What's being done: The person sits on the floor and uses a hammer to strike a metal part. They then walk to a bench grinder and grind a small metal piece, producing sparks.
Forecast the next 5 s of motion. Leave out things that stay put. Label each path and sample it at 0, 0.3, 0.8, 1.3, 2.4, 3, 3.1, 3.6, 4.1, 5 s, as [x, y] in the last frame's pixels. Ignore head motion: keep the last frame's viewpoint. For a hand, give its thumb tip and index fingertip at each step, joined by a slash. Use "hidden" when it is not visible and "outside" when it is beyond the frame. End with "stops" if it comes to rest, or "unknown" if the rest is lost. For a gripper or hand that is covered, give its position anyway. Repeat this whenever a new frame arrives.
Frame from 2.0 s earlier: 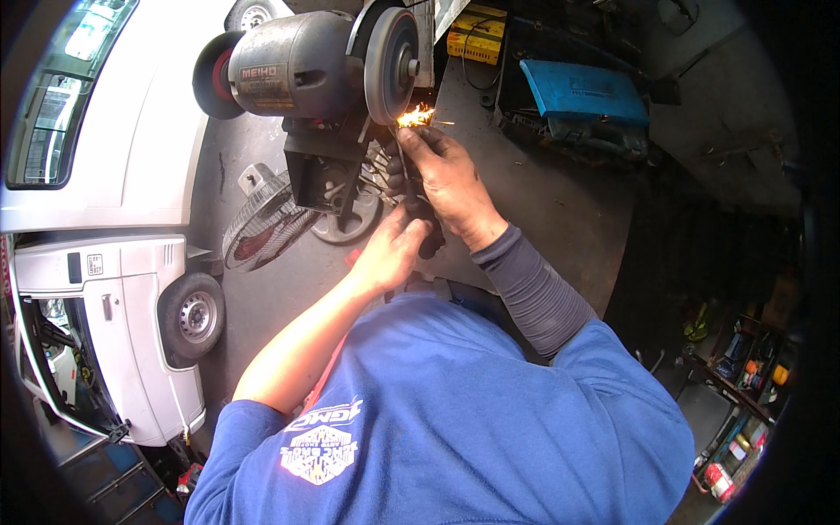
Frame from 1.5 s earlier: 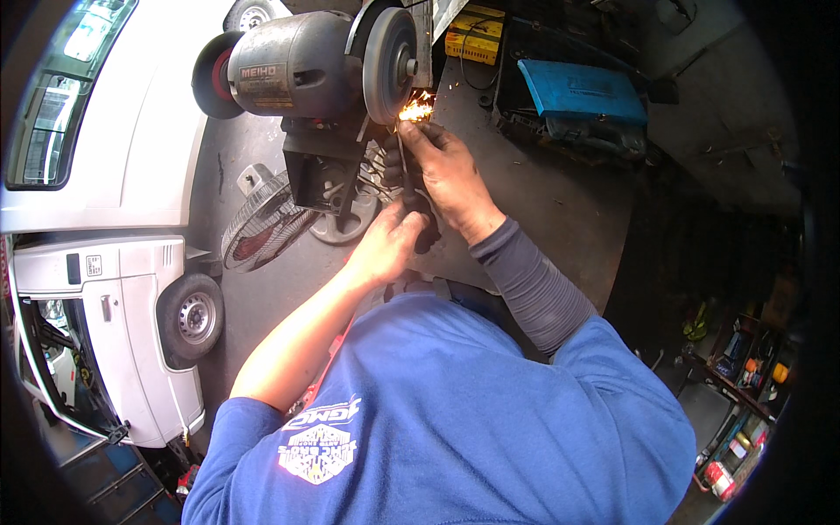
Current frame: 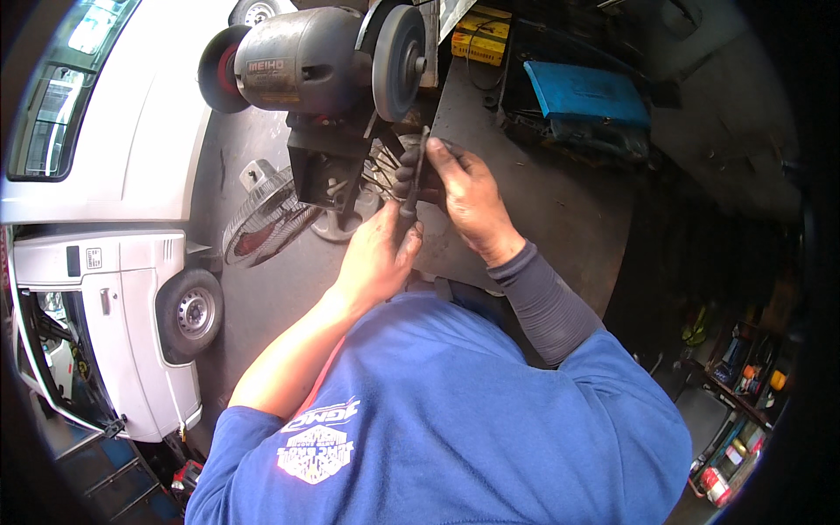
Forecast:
black-handled screwdriver: [412, 192] [415, 196] [409, 187] [407, 186] [407, 186] [417, 173] [417, 172] [421, 171] [420, 168] [416, 180]
left hand: [414, 227]/[403, 214] [420, 229]/[405, 220] [419, 219]/[422, 222] [412, 214]/[421, 223] [409, 208]/[422, 222] [416, 198]/[431, 221] [416, 194]/[433, 218] [422, 191]/[437, 212] [422, 189]/[434, 213] [420, 198]/[435, 223]
right hand: [433, 140]/[407, 151] [444, 153]/[410, 156] [406, 174]/[398, 180] [400, 170]/[399, 174] [398, 168]/[400, 168] [406, 154]/[410, 152] [406, 152]/[410, 151] [411, 147]/[412, 143] [411, 142]/[409, 140] [406, 154]/[407, 151]

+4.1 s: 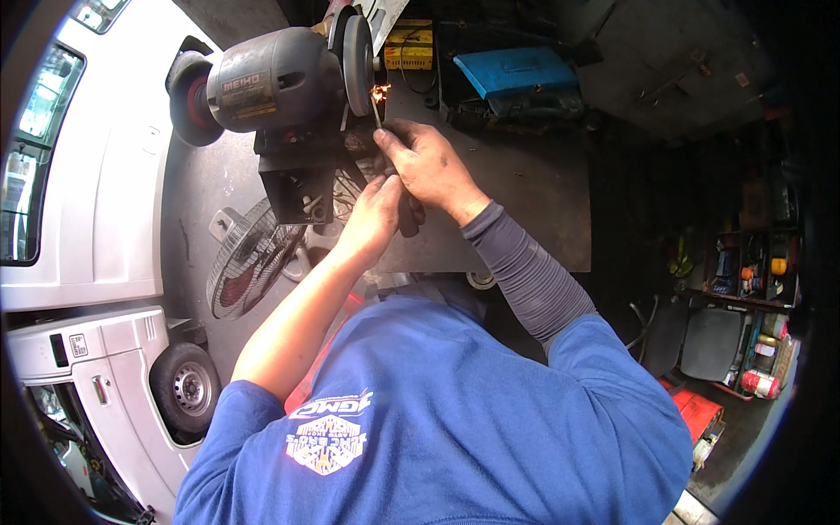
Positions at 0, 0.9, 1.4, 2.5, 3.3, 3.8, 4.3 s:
black-handled screwdriver: [390, 159] [390, 170] [388, 158] [377, 167] [381, 174] stops
left hand: [396, 178]/[412, 199] [397, 186]/[415, 206] [397, 171]/[412, 191] [393, 173]/[407, 194] [366, 185]/[396, 201] stops
right hand: [379, 135]/[374, 138] [377, 145]/[374, 147] [377, 134]/[373, 133] [369, 133]/[369, 127] [378, 148]/[376, 149] stops

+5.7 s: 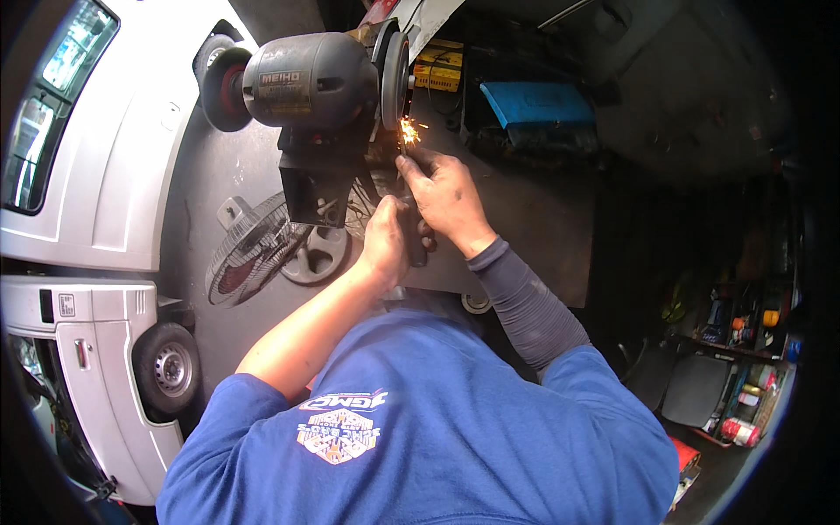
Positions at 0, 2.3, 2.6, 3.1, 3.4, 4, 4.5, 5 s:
black-handled screwdriver: [408, 194] [410, 190] [414, 188] [430, 179] [435, 170] [437, 163] stops
left hand: [395, 198]/[418, 210] [417, 210]/[404, 182] [424, 207]/[412, 178] [446, 204]/[438, 189] [459, 181]/[456, 174] stops
right hand: [403, 162]/[402, 163] [424, 182]/[399, 175] [425, 182]/[401, 174] [418, 158]/[410, 161] [423, 143]/[415, 147] [424, 139]/[417, 139] [422, 139]/[415, 139] [420, 139]/[412, 133]

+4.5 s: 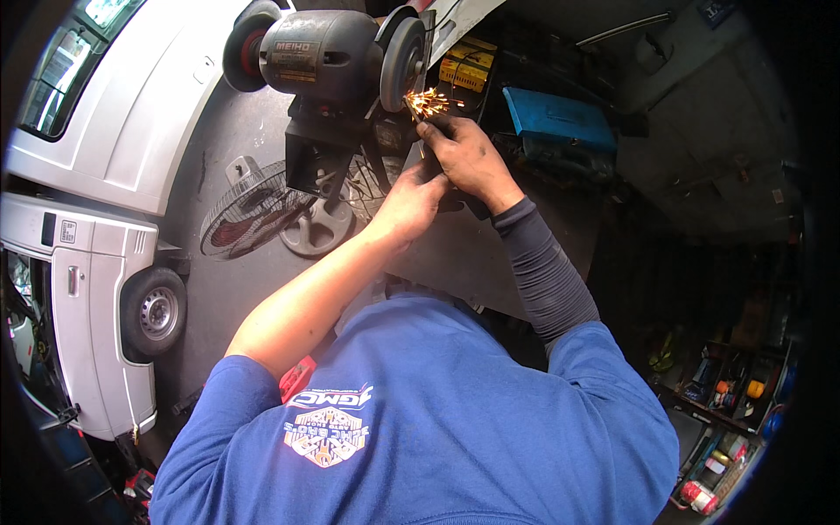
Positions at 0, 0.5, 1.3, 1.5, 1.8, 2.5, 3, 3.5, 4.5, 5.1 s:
black-handled screwdriver: [434, 154] [435, 153] [436, 147] [433, 146] [409, 156] [401, 156] stops
left hand: [453, 172]/[458, 170] [452, 170]/[457, 170] [446, 171]/[452, 163] [441, 172]/[444, 159] [412, 183]/[402, 174] [405, 177]/[394, 163] [404, 175]/[392, 167] unknown
right hand: [423, 127]/[419, 127] [422, 126]/[418, 120] [422, 120]/[419, 116] [423, 119]/[418, 121] [410, 128]/[404, 134] [405, 127]/[399, 132] stops

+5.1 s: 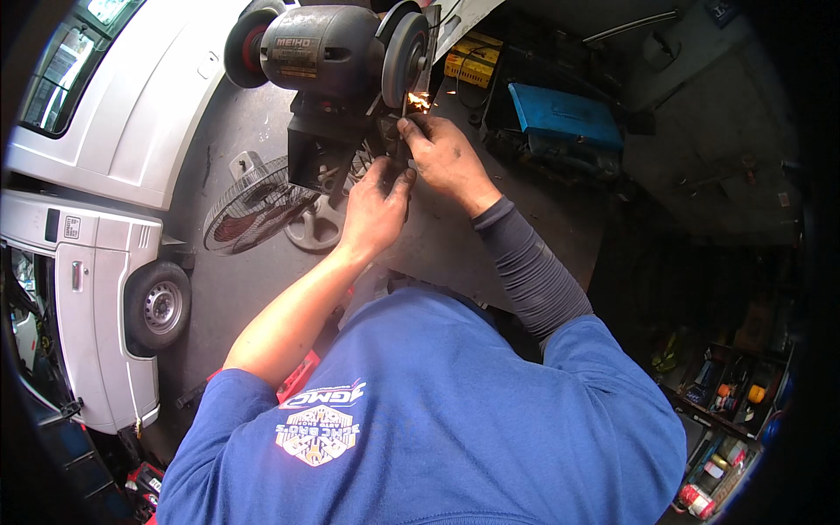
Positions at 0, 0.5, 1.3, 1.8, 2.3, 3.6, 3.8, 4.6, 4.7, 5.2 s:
left hand: [410, 174]/[400, 171] [409, 172]/[400, 169] [410, 173]/[403, 171] [412, 173]/[403, 171] [413, 173]/[405, 171] [412, 202]/[397, 180] [414, 193]/[403, 177] [418, 176]/[405, 170] stops
right hand: [405, 125]/[404, 131] [404, 124]/[402, 129] [405, 123]/[402, 128] [405, 124]/[401, 129] [405, 125]/[403, 128] [403, 151]/[386, 160] [406, 142]/[391, 151] [407, 127]/[401, 129] stops

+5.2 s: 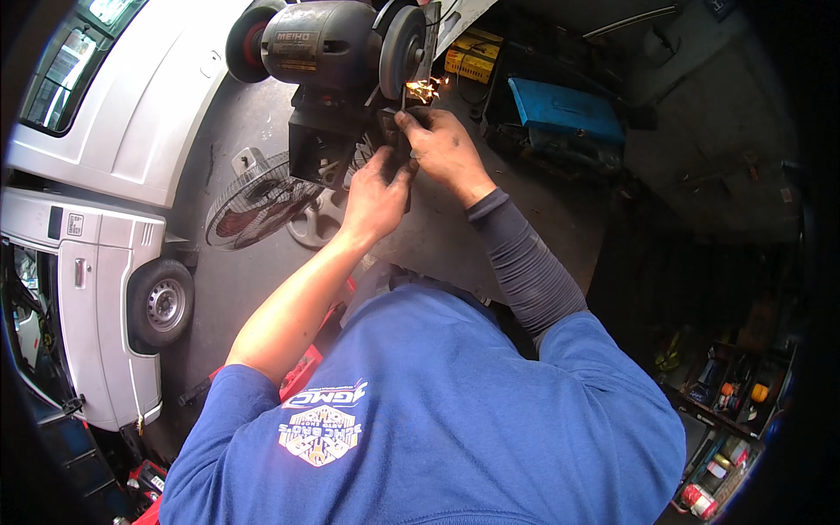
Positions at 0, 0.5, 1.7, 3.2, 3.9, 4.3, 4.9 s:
left hand: [413, 163]/[403, 160] [411, 162]/[402, 160] [403, 166]/[397, 158] [401, 159]/[418, 156] stops

